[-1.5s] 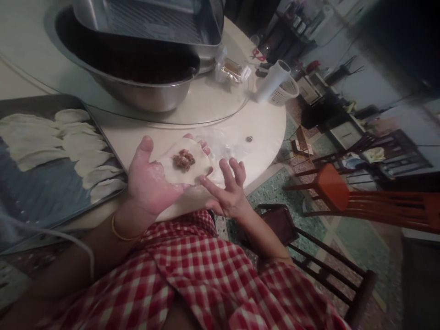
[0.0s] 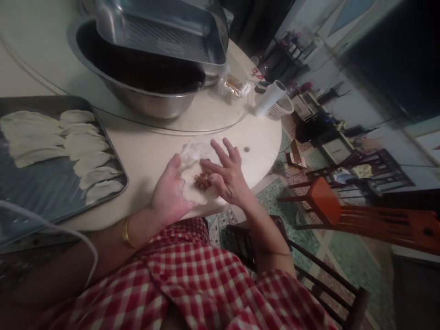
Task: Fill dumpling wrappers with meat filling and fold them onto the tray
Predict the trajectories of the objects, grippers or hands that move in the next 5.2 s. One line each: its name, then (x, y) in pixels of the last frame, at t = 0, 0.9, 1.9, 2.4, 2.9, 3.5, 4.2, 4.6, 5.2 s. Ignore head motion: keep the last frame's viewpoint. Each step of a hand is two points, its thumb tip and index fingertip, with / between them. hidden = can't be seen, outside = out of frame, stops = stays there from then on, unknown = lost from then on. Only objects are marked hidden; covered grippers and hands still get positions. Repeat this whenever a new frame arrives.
dumpling wrapper with meat filling: (200, 182) (189, 169) (185, 166) (186, 169) (187, 170) (190, 170) (189, 167) (188, 168) (190, 177)
left hand: (183, 154)/(209, 153) (165, 149)/(201, 147) (148, 143)/(186, 139) (155, 143)/(192, 144) (160, 144)/(195, 147) (162, 142)/(195, 146) (159, 139)/(194, 143) (161, 142)/(194, 145) (171, 150)/(204, 151)
right hand: (202, 176)/(198, 163) (169, 218)/(170, 180) (197, 211)/(188, 188) (201, 202)/(192, 186) (208, 193)/(205, 181) (222, 185)/(219, 170) (243, 165)/(242, 153) (191, 204)/(189, 186) (172, 209)/(176, 178)

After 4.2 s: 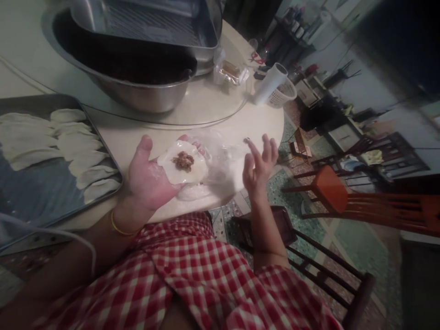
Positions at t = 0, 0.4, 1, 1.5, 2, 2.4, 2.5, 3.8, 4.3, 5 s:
dumpling wrapper with meat filling: (184, 162) (183, 163) (186, 172) (187, 177) (193, 179) (183, 169) (181, 168) (191, 185) (188, 182) (185, 183)
left hand: (150, 134)/(188, 137) (152, 137)/(188, 139) (163, 145)/(199, 145) (165, 148)/(201, 150) (167, 146)/(204, 151) (153, 137)/(196, 144) (153, 136)/(195, 143) (193, 176)/(205, 172) (189, 169)/(196, 153) (184, 181)/(185, 178)
right hand: (241, 157)/(240, 145) (190, 199)/(187, 182) (169, 205)/(170, 173) (189, 175)/(188, 153) (208, 170)/(198, 157) (216, 186)/(209, 167) (211, 189)/(211, 174) (196, 182)/(202, 173) (190, 183)/(185, 178) (195, 183)/(195, 177)

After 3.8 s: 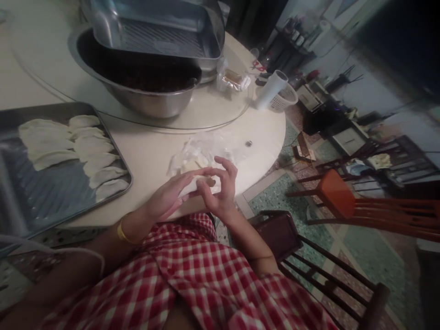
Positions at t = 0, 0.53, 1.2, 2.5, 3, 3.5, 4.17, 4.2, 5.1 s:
dumpling wrapper with meat filling: (196, 184) (192, 182) (190, 183) (185, 186) (185, 185) (185, 187) (183, 190) (183, 189) (179, 197)
left hand: (198, 176)/(209, 172) (194, 169)/(201, 155) (190, 181)/(190, 178) (182, 185)/(180, 185) (177, 186)/(180, 185) (178, 189)/(181, 188) (176, 188)/(177, 189) (176, 189)/(177, 190) (175, 191)/(179, 195)
right hand: (200, 182)/(206, 173) (195, 183)/(190, 179) (199, 183)/(200, 178) (184, 193)/(187, 181) (193, 186)/(193, 180) (195, 187)/(194, 181) (191, 192)/(190, 184) (191, 192)/(189, 184) (189, 196)/(185, 190)

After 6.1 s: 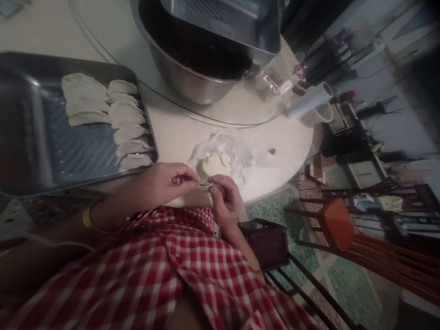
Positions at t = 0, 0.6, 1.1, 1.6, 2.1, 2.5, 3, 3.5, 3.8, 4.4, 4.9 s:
dumpling wrapper with meat filling: (203, 186) (199, 181) (200, 182) (195, 185) (197, 183) (197, 183) (195, 185) (199, 183) (198, 182) (196, 182) (193, 181)
right hand: (213, 190)/(214, 182) (210, 183)/(207, 176) (209, 181)/(208, 177) (210, 188)/(206, 184) (206, 188)/(203, 181) (203, 184)/(200, 178) (200, 186)/(198, 179) (201, 182)/(202, 176) (201, 183)/(201, 177) (205, 180)/(204, 176) (203, 183)/(203, 174)

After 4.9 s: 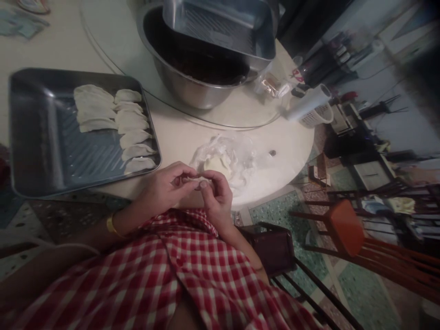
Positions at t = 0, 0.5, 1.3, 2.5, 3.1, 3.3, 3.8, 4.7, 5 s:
dumpling wrapper with meat filling: (195, 182) (201, 182) (212, 183) (210, 182) (213, 183) (213, 184) (215, 186) stops
left hand: (196, 181)/(195, 178) (206, 181)/(205, 181) (209, 177)/(209, 176) (210, 181)/(212, 177) (210, 185)/(211, 183) (210, 185)/(211, 185) (209, 186)/(214, 187) (211, 191)/(211, 187) (213, 190)/(214, 187)
right hand: (204, 184)/(204, 175) (208, 185)/(211, 163) (220, 187)/(220, 176) (223, 185)/(216, 182) (225, 187)/(222, 186) (223, 189)/(219, 187) (224, 191)/(219, 188) (227, 186)/(221, 188) (221, 189)/(220, 194)

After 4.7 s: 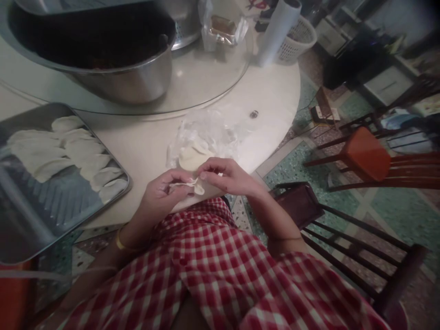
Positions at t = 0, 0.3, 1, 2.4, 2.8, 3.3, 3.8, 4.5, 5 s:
left hand: (190, 186)/(190, 183) (191, 185)/(192, 181) (192, 184)/(192, 179) (197, 183)/(201, 179) (193, 178)/(196, 176) (197, 177)/(199, 176) (198, 179)/(198, 177) (193, 174)/(199, 163) (193, 178)/(191, 173)
right hand: (200, 176)/(198, 179) (198, 181)/(202, 185) (202, 181)/(203, 184) (206, 186)/(199, 183) (204, 188)/(203, 174) (208, 186)/(204, 175) (204, 184)/(201, 178) (197, 186)/(194, 168) (202, 179)/(193, 170)

